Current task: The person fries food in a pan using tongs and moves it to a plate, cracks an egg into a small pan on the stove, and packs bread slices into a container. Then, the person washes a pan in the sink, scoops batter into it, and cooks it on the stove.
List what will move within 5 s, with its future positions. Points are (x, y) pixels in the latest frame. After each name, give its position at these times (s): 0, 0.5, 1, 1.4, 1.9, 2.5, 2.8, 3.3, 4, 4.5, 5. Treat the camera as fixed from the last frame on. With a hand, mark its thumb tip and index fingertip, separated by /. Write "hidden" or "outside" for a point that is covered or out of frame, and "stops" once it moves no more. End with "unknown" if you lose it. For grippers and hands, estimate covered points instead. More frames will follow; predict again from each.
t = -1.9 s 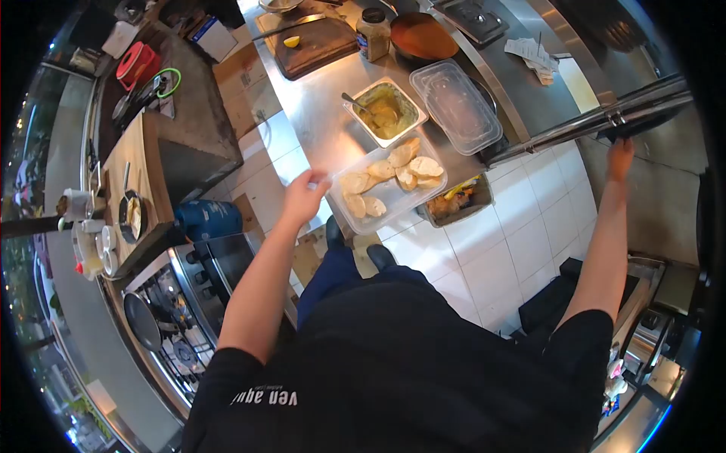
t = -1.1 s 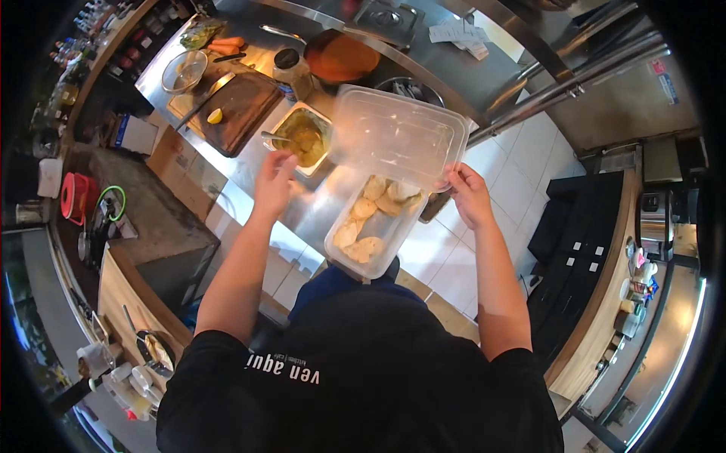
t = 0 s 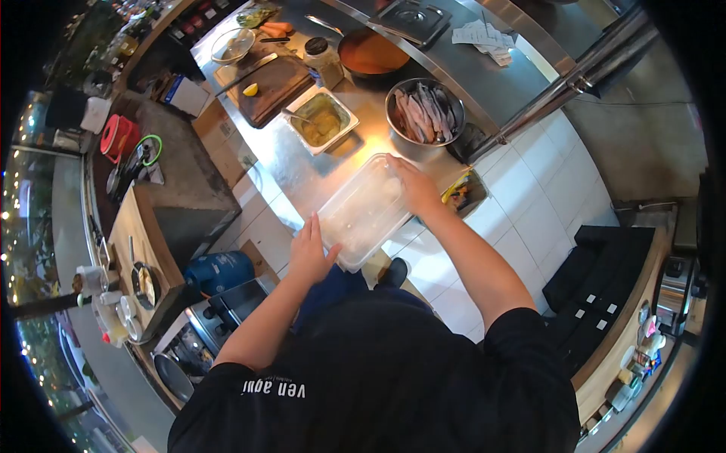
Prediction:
clear plastic lid: (365, 211) (356, 209) (356, 209) (356, 209) (356, 209) (366, 202) (368, 176) (397, 6) outside hidden hidden
plastic container of bread slices: (366, 215) (355, 212) (355, 212) (355, 212) (355, 212) (365, 204) (365, 179) (401, 16) outside hidden hidden
steel container of yellow sauce: (320, 120) (320, 120) (320, 120) (320, 120) (310, 132) outside outside outside outside hidden hidden
notched steel lid: (412, 19) (412, 19) (349, 42) (314, 115) (311, 127) outside outside outside outside hidden hidden
metal sauce spoon: (296, 116) (296, 116) (303, 108) hidden hidden hidden hidden outside hidden hidden hidden
left hand: (340, 243)/(313, 211) (306, 167)/(299, 155) (294, 94)/(290, 97) (305, 89)/(303, 91) (291, 130)/(292, 127) outside outside outside (296, 110)/(286, 100) (310, 346)/(326, 353) (319, 398)/(327, 395)
right hand: (404, 174)/(390, 152) (397, 57)/(397, 50) (362, 39)/(376, 40) (320, 117)/(328, 121) (352, 140)/(362, 124) (388, 231)/(393, 231) (391, 209)/(396, 205) (443, 14)/(444, 21) (402, 142)/(409, 134) (403, 251)/(404, 249) (316, 310)/(314, 309)

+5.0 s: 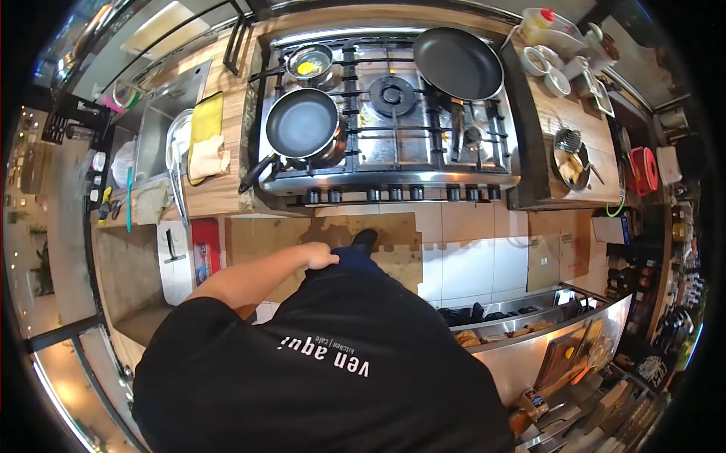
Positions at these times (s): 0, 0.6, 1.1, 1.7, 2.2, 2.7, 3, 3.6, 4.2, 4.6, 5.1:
medium black frying pan: (302, 123) (304, 128) (222, 98) (133, 184) (143, 183) (141, 145) (124, 161) (143, 143) (142, 129) (148, 123) (131, 128)
left hand: (338, 259)/(329, 256) (294, 186)/(287, 184) (261, 166)/(262, 180) (171, 233)/(170, 239) (172, 240)/(170, 245) (136, 202)/(137, 206) (124, 203)/(125, 209) (134, 182)/(134, 188) (132, 167)/(131, 174) (135, 163)/(136, 168) (122, 177)/(118, 176)
right hand: (425, 319)/(424, 311) (479, 253)/(474, 248) (469, 230)/(464, 226) (313, 193)/(306, 201) (310, 203)/(320, 196) (162, 137)/(165, 134) (145, 90)/(151, 93) (151, 95)/(157, 97) (141, 95)/(145, 85) (141, 102)/(146, 88) (150, 96)/(155, 84)

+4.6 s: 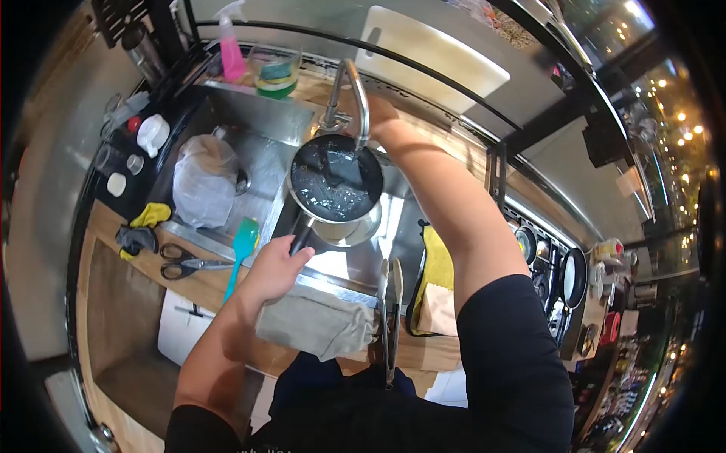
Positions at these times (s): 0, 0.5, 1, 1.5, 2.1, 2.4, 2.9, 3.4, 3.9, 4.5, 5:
medium black frying pan: (336, 178) (300, 163) (323, 194) (284, 215) (281, 204) (322, 204) (404, 254) (343, 224) (478, 299) outside outside
left hand: (306, 248)/(299, 254) (261, 255)/(251, 247) (297, 264)/(292, 268) (258, 295)/(254, 304) (248, 287)/(241, 287) (288, 278)/(281, 282) (359, 311)/(349, 316) (308, 281)/(288, 271) (420, 349)/(410, 352) outside outside
right hand: (341, 132)/(354, 113) (346, 129)/(358, 115) (346, 130)/(342, 101) (344, 115)/(350, 107) (452, 258)/(453, 242) (461, 407)/(465, 399) outside/(399, 451) outside outside outside outside

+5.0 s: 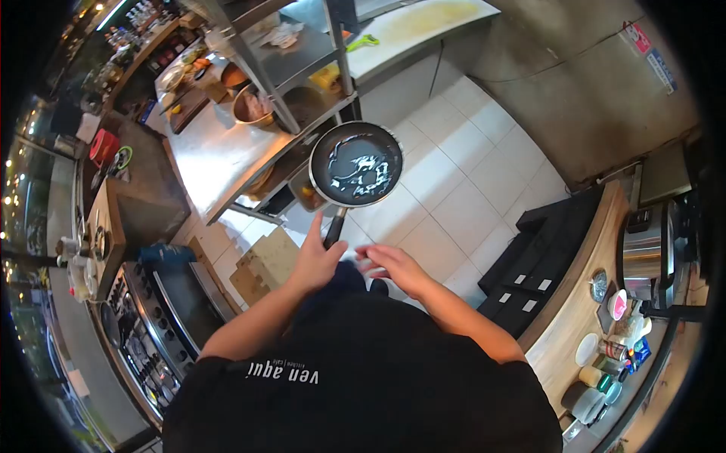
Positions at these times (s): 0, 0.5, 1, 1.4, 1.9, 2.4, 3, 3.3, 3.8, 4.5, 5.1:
medium black frying pan: (356, 164) (459, 66) (493, 30) outside outside outside outside outside outside outside outside
square steel lid: hidden hidden hidden hidden hidden hidden outside outside (318, 1) outside (366, 10)
left hand: (342, 240)/(316, 208) (445, 118)/(428, 88) (422, 27)/(415, 19) (398, 22)/(388, 21) (408, 4)/outside (409, 3)/outside outside outside (311, 6)/(307, 7) outside/(313, 0) (366, 10)/(365, 8)
right hand: (372, 249)/(361, 249) (446, 106)/(437, 111) (499, 56)/(499, 61) (476, 15)/(477, 19) outside outside outside outside outside/(465, 0) outside outside

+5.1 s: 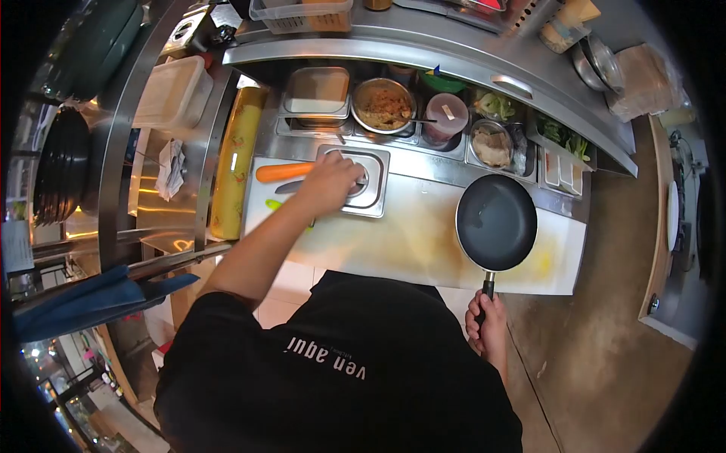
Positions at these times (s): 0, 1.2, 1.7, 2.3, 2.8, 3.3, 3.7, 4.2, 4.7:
medium black frying pan: (496, 222) (519, 229) (495, 201) (429, 194) (435, 189) (418, 174) (415, 183) (380, 170) (364, 169)
square steel lid: (354, 180) (349, 194) stops
metal serving spoon: hidden hidden (467, 63) (300, 87) (322, 102) (303, 77) (319, 102) (302, 90) (303, 88)
left hand: (350, 181)/(356, 173) outside (440, 53)/(441, 41) (276, 93)/(275, 87) (299, 93)/(299, 92) (285, 76)/(286, 73) (296, 97)/(296, 97) (276, 90)/(276, 90) (280, 90)/(279, 88)
right hand: (484, 290)/(481, 296) (504, 295)/(500, 303) (493, 273)/(491, 278) (457, 263)/(460, 269) (448, 261)/(449, 269) (437, 249)/(439, 257) (436, 258)/(438, 266) (411, 236)/(420, 245) (400, 232)/(407, 241)

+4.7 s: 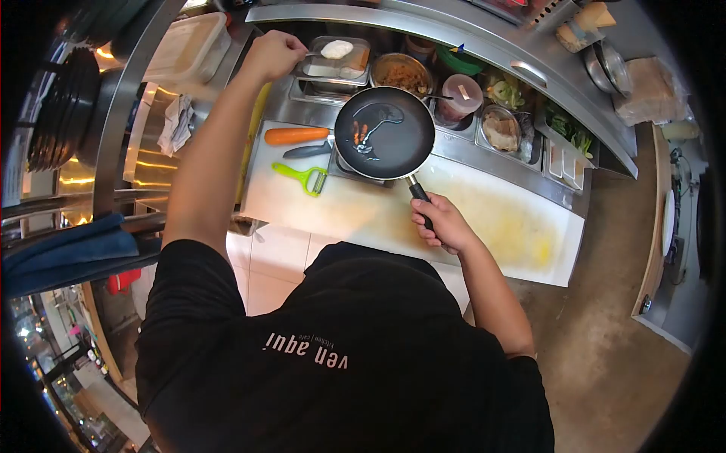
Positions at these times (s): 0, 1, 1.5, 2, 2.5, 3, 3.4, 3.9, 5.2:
medium black frying pan: (383, 134) (397, 124) (369, 115) (383, 126) (372, 118) (375, 121) (385, 127) (377, 124) (483, 200)
square steel lid: (349, 170) (349, 170) (349, 170) (349, 170) (349, 170) (349, 170) (349, 170) (349, 170) (340, 66)
metal serving spoon: (327, 51) (341, 71) (356, 87) (333, 55) (343, 61) (327, 51) (332, 60) (360, 64) hidden
left hand: (303, 51)/(302, 49) (316, 60)/(314, 60) (331, 77)/(333, 72) (320, 62)/(316, 60) (315, 58)/(316, 56) (310, 46)/(308, 46) (310, 54)/(307, 54) (331, 64)/(331, 60) (330, 58)/(339, 50)
right hand: (415, 198)/(421, 208) (423, 192)/(430, 202) (404, 177)/(413, 190) (414, 189)/(421, 197) (406, 181)/(416, 193) (409, 185)/(417, 194) (415, 191)/(424, 202) (411, 189)/(419, 200) (482, 272)/(480, 277)

